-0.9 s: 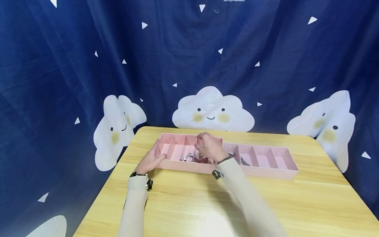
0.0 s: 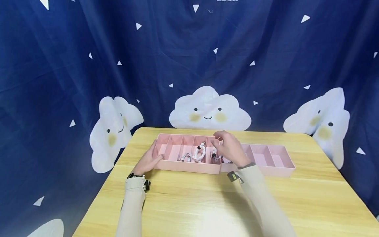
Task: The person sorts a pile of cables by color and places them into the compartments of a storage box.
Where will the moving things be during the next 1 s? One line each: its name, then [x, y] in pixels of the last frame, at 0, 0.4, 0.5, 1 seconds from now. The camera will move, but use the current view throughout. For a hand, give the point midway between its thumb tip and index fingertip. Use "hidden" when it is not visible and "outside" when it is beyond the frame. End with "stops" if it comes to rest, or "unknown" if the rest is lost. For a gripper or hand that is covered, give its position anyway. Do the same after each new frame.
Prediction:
right hand: [212, 138] [218, 138] [220, 138] unknown

